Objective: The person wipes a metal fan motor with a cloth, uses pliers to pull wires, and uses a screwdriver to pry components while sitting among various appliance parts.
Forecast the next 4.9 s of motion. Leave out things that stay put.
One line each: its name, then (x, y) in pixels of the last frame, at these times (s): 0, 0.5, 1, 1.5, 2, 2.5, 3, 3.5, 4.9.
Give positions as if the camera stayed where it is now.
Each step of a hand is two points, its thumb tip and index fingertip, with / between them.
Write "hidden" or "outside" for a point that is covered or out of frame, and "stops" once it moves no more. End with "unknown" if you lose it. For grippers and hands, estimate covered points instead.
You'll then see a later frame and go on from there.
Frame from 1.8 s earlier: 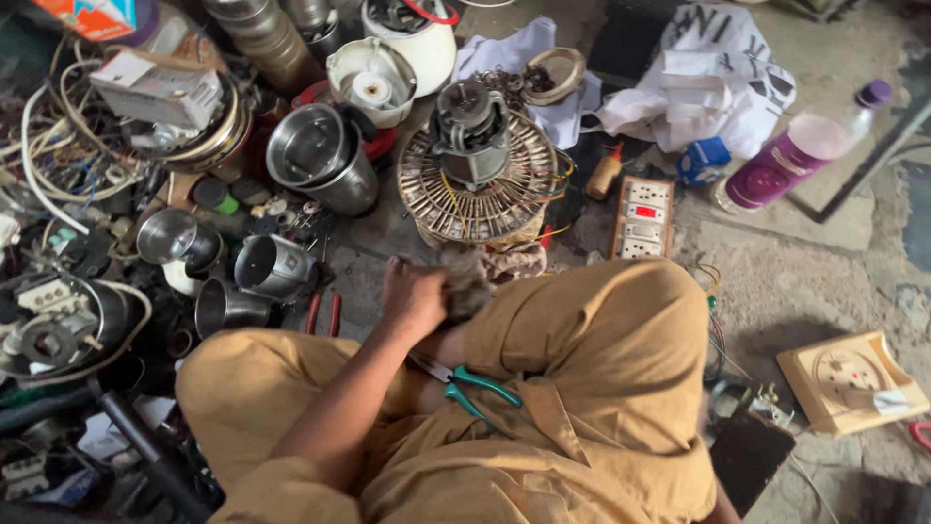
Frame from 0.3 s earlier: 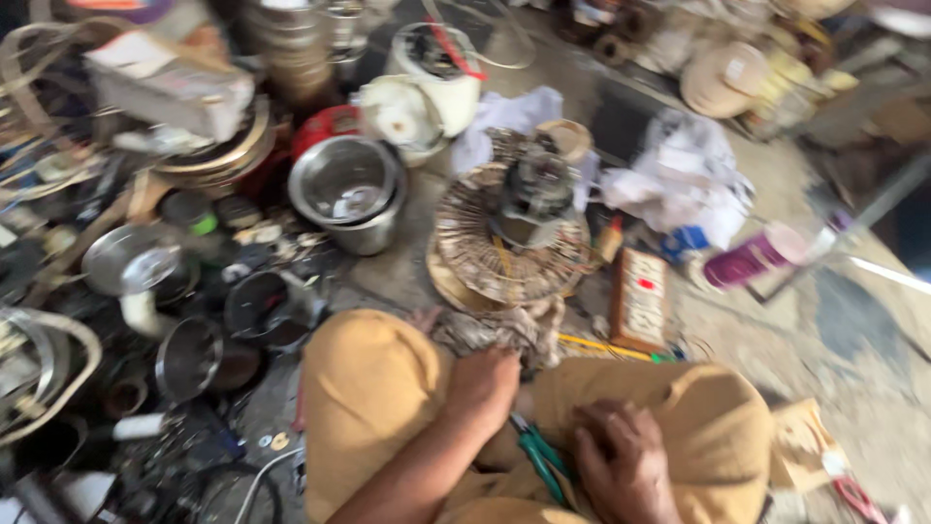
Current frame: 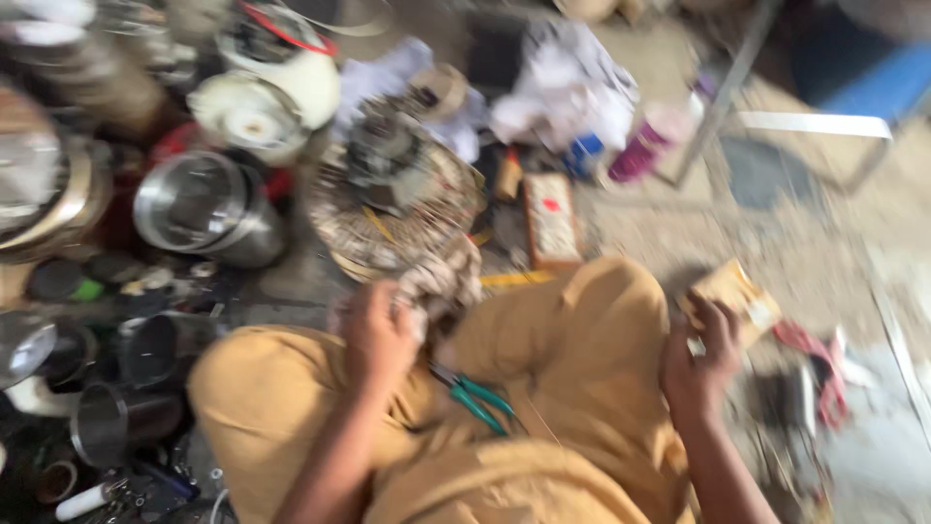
dirty beige cloth rag: (433, 288) (454, 265) (434, 293) (434, 293) (434, 293) (424, 334) (417, 364) (360, 307) hidden
green-handled pliers: (465, 390) (465, 390) (462, 369) (397, 272) (362, 375) (449, 333) (496, 310) (502, 306) hidden
left hand: (401, 304)/(394, 288) (386, 280)/(378, 270) (442, 390)/(454, 369) (398, 289)/(383, 283) (405, 377)/(379, 354) outside (410, 326)/(446, 332) (290, 295)/(295, 290) unknown
right hand: (683, 313)/(691, 291) (633, 368)/(634, 351) (612, 335)/(609, 324) (730, 314)/(728, 299) (415, 320)/(401, 295) (394, 315)/(387, 291) (482, 334)/(475, 332) (473, 313)/(464, 326) (600, 513)/(592, 506)

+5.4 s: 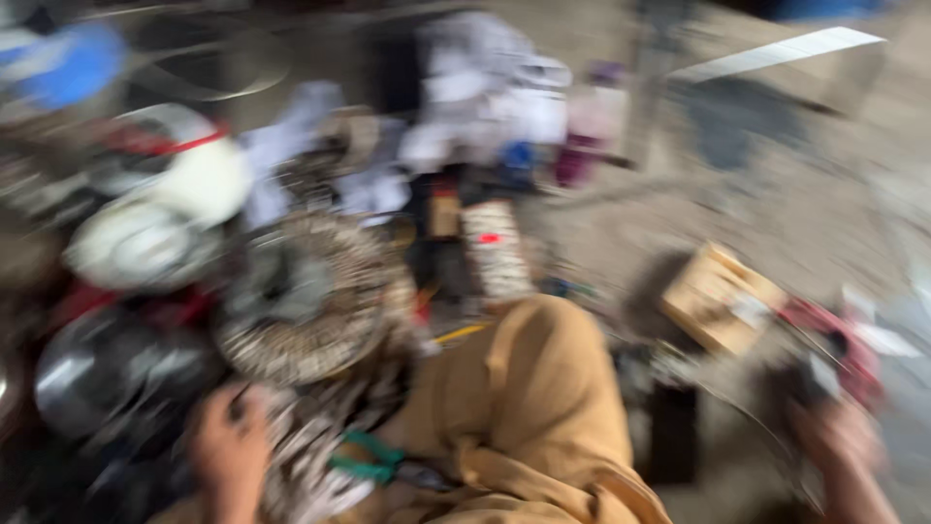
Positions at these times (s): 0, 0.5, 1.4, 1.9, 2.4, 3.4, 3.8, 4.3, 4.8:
short grey metal cylinder: (815, 383) (700, 233) (386, 242) (405, 238) (401, 240) (400, 237) (364, 207) (283, 156) (314, 90)
grey metal fan motor: (279, 279) (279, 279) (315, 269) (322, 263) (321, 263) (320, 257) (317, 264) (315, 269) (315, 275)
left hand: (250, 394)/(242, 387) (257, 249)/(246, 224) (276, 235)/(244, 256) (283, 230)/(256, 241) (272, 241)/(269, 232) (274, 229)/(252, 228) (276, 243)/(278, 241) (269, 242)/(263, 231) (270, 248)/(259, 235)
right hand: (778, 397)/(820, 410) (732, 262)/(710, 254) (394, 248)/(404, 221) (413, 246)/(420, 221) (409, 248)/(415, 223) (407, 247)/(417, 219) (374, 216)/(381, 194) (307, 152)/(307, 148) (333, 94)/(342, 92)

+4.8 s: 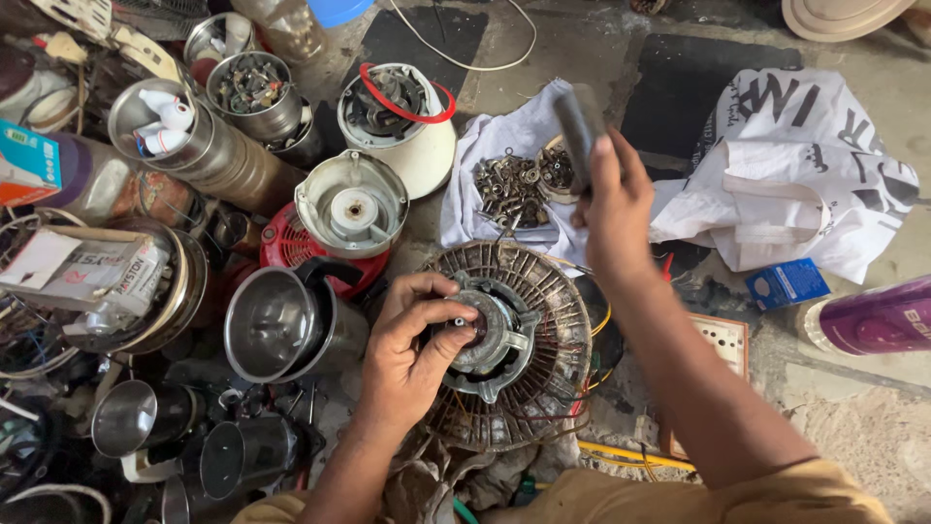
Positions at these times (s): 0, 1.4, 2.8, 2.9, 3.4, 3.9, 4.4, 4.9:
short grey metal cylinder: (582, 137) (482, 484) (598, 333) (540, 346) (633, 325) (692, 419) (695, 445) (644, 336)
grey metal fan motor: (480, 335) (519, 369) (487, 335) (487, 338) (490, 361) (515, 347) (517, 364) (499, 354)
left hand: (472, 335)/(468, 316) (511, 327)/(507, 310) (496, 391)/(448, 282) (497, 395)/(462, 290) (491, 348)/(460, 305) (525, 304)/(509, 295) (517, 327)/(507, 312) (515, 380)/(448, 318)
right hand: (602, 149)/(601, 137) outside/(500, 469) (556, 381)/(668, 297) (525, 368)/(571, 280) (612, 359)/(662, 281) (691, 441)/(723, 382) (695, 474)/(721, 415) (640, 384)/(677, 300)

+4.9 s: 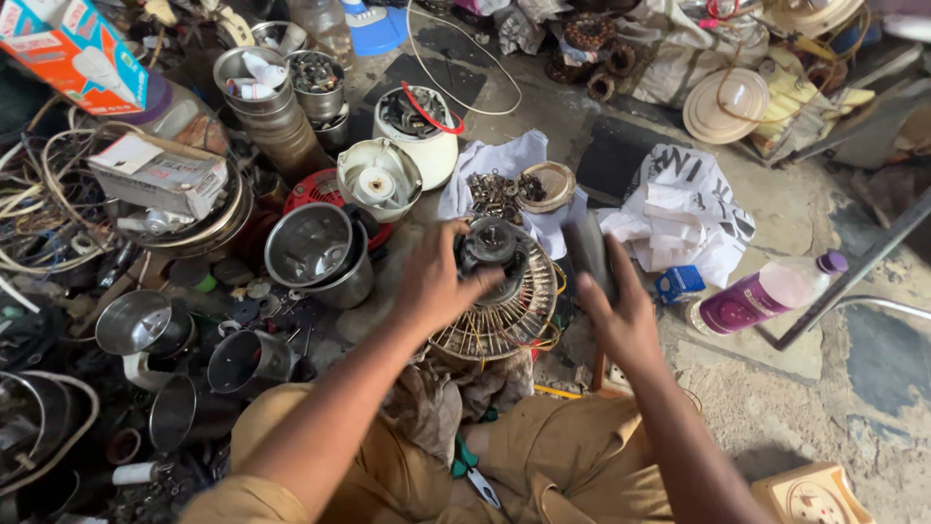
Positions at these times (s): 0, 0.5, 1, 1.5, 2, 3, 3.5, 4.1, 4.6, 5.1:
short grey metal cylinder: (589, 256) (514, 201) (549, 205) (482, 291) (536, 280) (572, 196) (562, 63) (539, 161) (628, 337) (623, 344)
grey metal fan motor: (493, 255) (485, 253) (481, 261) (487, 254) (470, 261) (477, 251) (472, 265) (470, 263) (491, 262) (504, 267)
left hand: (502, 274)/(461, 225) (504, 293)/(448, 228) (489, 309)/(454, 222) (492, 305)/(457, 219) (475, 286)/(432, 209) (500, 288)/(450, 223) (479, 303)/(452, 251) (478, 311)/(449, 241) (509, 222)/(490, 223) (498, 231)/(502, 230)
right hand: (584, 283)/(611, 238) (512, 217)/(529, 180) (545, 233)/(574, 191) (499, 323)/(486, 267) (537, 313)/(551, 251) (578, 223)/(600, 173) (557, 106)/(551, 110) (558, 150)/(544, 132) (662, 343)/(644, 326) (656, 351)/(634, 329)

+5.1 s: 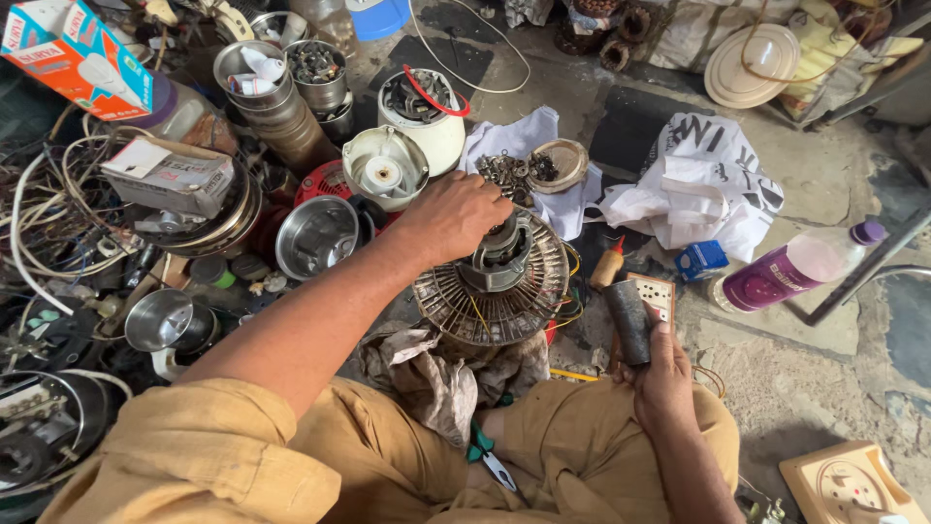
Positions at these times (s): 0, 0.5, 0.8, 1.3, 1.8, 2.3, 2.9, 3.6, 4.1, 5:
short grey metal cylinder: (628, 322) (587, 269) (556, 348) (658, 137) (604, 250) (613, 302) (629, 283) (497, 190) (488, 166) (537, 499)
grey metal fan motor: (498, 250) (497, 253) (496, 253) (491, 238) (489, 247) (492, 253) (479, 229) (497, 240) (497, 241) (501, 249)
left hand: (489, 213)/(493, 212) (494, 226)/(484, 214) (508, 213)/(481, 224) (488, 265)/(461, 192) (501, 222)/(469, 221) (497, 217)/(483, 210) (500, 263)/(442, 211) (522, 284)/(460, 218) (515, 285)/(461, 221) (523, 299)/(487, 228)
right hand: (663, 327)/(640, 305) (615, 283)/(603, 257) (575, 358)/(572, 333) (610, 203)/(655, 149) (605, 262)/(630, 222) (621, 313)/(638, 277) (613, 313)/(624, 275) (481, 228)/(509, 148) (438, 216)/(471, 133) (495, 223)/(499, 194)

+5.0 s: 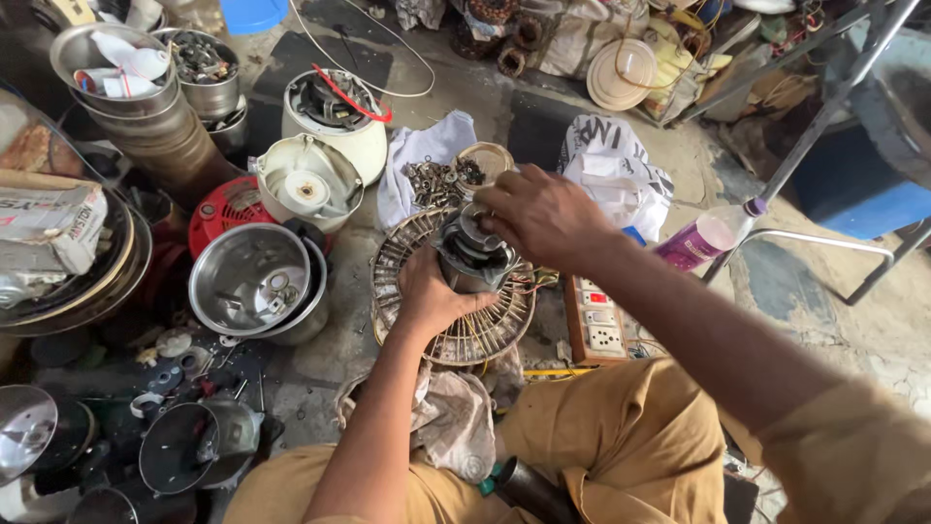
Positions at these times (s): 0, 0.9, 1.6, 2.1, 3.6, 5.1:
right hand: (483, 225)/(481, 196) (496, 229)/(490, 215) (494, 237)/(479, 216) (456, 223)/(482, 221) (513, 229)/(465, 210) (470, 232)/(486, 218)

